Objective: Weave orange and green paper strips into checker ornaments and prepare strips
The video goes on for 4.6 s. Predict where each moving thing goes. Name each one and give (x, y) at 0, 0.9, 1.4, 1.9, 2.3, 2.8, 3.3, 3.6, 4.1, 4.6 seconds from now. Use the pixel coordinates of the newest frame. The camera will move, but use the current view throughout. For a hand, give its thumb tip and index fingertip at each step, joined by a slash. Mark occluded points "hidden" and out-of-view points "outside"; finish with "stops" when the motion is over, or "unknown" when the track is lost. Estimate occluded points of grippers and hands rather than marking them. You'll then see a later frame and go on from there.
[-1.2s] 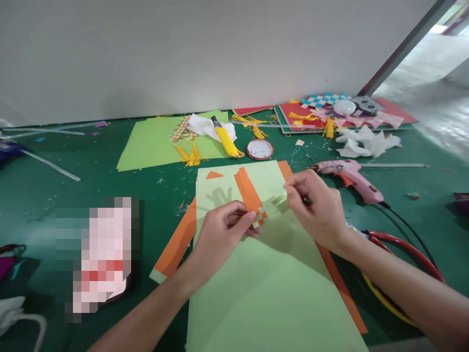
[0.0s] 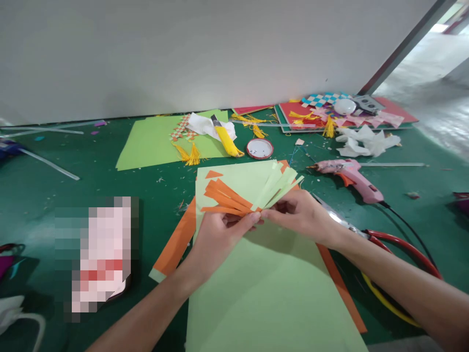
woven orange and green paper strips: (255, 209) (255, 211) (255, 212) (259, 210) (261, 211) (261, 212) (264, 213) stops
left hand: (260, 213)/(261, 214) (254, 206)/(254, 213) (254, 208)/(255, 213) (255, 206)/(253, 218) (256, 208)/(254, 218) (255, 209)/(251, 219) (248, 203)/(246, 216) (236, 193)/(239, 202) (252, 203)/(251, 215) (266, 220)/(263, 227)
right hand: (261, 214)/(267, 223) (263, 211)/(265, 215) (259, 216)/(258, 214) (261, 213)/(267, 220) (261, 215)/(273, 220) (262, 215)/(274, 221) (262, 215)/(273, 220) (264, 212)/(276, 216) (264, 212)/(275, 213) (264, 217)/(274, 218)

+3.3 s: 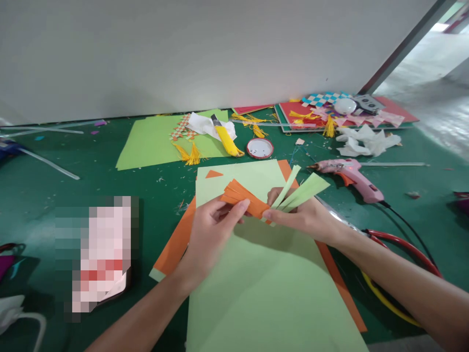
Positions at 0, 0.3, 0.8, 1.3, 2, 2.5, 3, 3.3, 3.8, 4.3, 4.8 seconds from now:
woven orange and green paper strips: (264, 212) (266, 212) (266, 212) (267, 212) (259, 220) (255, 215) (273, 238) stops
left hand: (249, 202)/(246, 215) (237, 193)/(239, 202) (252, 203)/(251, 215) (266, 220)/(263, 227) (264, 222)/(261, 227) (260, 217)/(257, 222) (280, 241)/(277, 243) (283, 242)/(280, 249) (279, 249)/(280, 260) stops
right hand: (263, 215)/(273, 220) (264, 212)/(276, 215) (264, 212)/(276, 213) (265, 217)/(274, 218) (278, 200)/(296, 203) (427, 176)/(391, 193) (305, 256)/(291, 248) (296, 249)/(286, 243) (294, 247)/(288, 249) (289, 245)/(288, 247) (296, 241)/(296, 244)

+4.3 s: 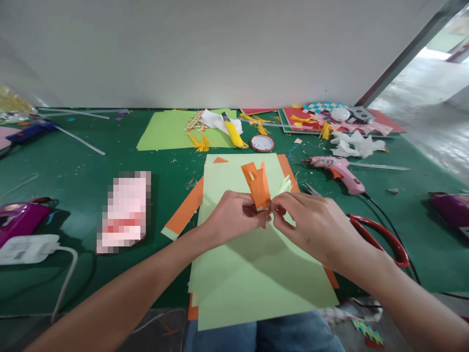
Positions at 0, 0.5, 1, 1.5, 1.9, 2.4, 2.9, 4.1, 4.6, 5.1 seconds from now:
woven orange and green paper strips: (265, 203) (266, 204) (264, 199) (261, 196) (260, 189) (257, 186) (257, 187) (261, 190) (256, 186) (261, 190)
scissors with red and yellow handles: (350, 219) (350, 219) (350, 219) (342, 217) (340, 219) (337, 214) (318, 220) (315, 223) (321, 232) (312, 235)
left hand: (267, 215)/(268, 220) (268, 215)/(268, 221) (270, 207)/(268, 215) (270, 202)/(266, 208) (269, 195)/(266, 201) (268, 192)/(266, 206) (268, 193)/(263, 202) (269, 193)/(263, 199) (267, 188)/(259, 190) (273, 196)/(257, 210)
right hand: (278, 210)/(277, 214) (284, 208)/(283, 211) (302, 197)/(301, 200) (357, 232)/(347, 226) (351, 237)/(353, 217) (343, 231)/(346, 209) (313, 239)/(313, 214) (310, 241)/(308, 216) (312, 247)/(301, 226) (306, 252)/(291, 232)

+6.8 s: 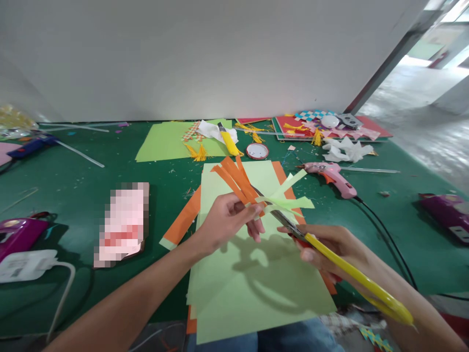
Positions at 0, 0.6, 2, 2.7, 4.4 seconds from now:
woven orange and green paper strips: (258, 200) (258, 199) (259, 200) (272, 221) (254, 199)
scissors with red and yellow handles: (299, 233) (296, 232) (314, 207) (316, 201) (331, 231)
left hand: (266, 203)/(259, 218) (264, 203)/(255, 218) (267, 207)/(261, 214) (278, 228)/(250, 237) (255, 196)/(253, 178)
right hand: (293, 256)/(290, 255) (292, 252)/(294, 262) (324, 223)/(298, 210) (297, 218)/(299, 199) (321, 241)/(322, 231)

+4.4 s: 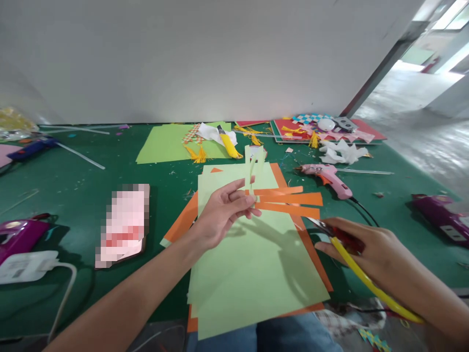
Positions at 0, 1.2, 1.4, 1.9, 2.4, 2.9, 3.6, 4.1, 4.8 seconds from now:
scissors with red and yellow handles: (328, 231) (313, 236) (312, 232) (300, 235) (293, 227) (293, 228) (292, 228) stops
left hand: (255, 197)/(252, 180) (260, 201)/(249, 197) (259, 200)/(251, 198) (267, 205)/(254, 207) (263, 201)/(253, 213) (262, 201)/(256, 211) stops
right hand: (318, 240)/(319, 231) (301, 247)/(302, 234) (301, 247)/(307, 243) (290, 249)/(288, 247) (285, 242)/(289, 243) (282, 245)/(290, 249) (281, 243)/(284, 245) (280, 241)/(282, 246) (279, 241)/(286, 247)

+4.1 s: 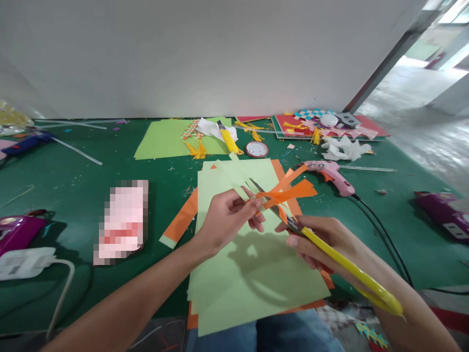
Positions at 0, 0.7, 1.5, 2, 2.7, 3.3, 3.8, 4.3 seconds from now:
woven orange and green paper strips: (258, 197) (257, 195) (216, 162) (205, 160) (201, 160) (208, 163) (209, 165) (212, 164)
scissors with red and yellow handles: (293, 225) (290, 226) (287, 231) (282, 235) stops
orange paper strip offcut: hidden hidden (253, 187) (253, 187) (253, 189) (252, 187) (256, 189) (266, 147)
left hand: (265, 199)/(257, 211) (262, 197)/(259, 209) (220, 164)/(215, 178) (210, 161)/(211, 169) (203, 159)/(206, 166) (210, 164)/(210, 173) (211, 164)/(211, 172) (215, 164)/(215, 176)
right hand: (282, 238)/(284, 243) (280, 238)/(288, 244) (307, 242)/(282, 226) (267, 186)/(254, 188) (266, 186)/(258, 192) (262, 188)/(256, 188) (264, 189)/(257, 191) (261, 140)/(263, 144)

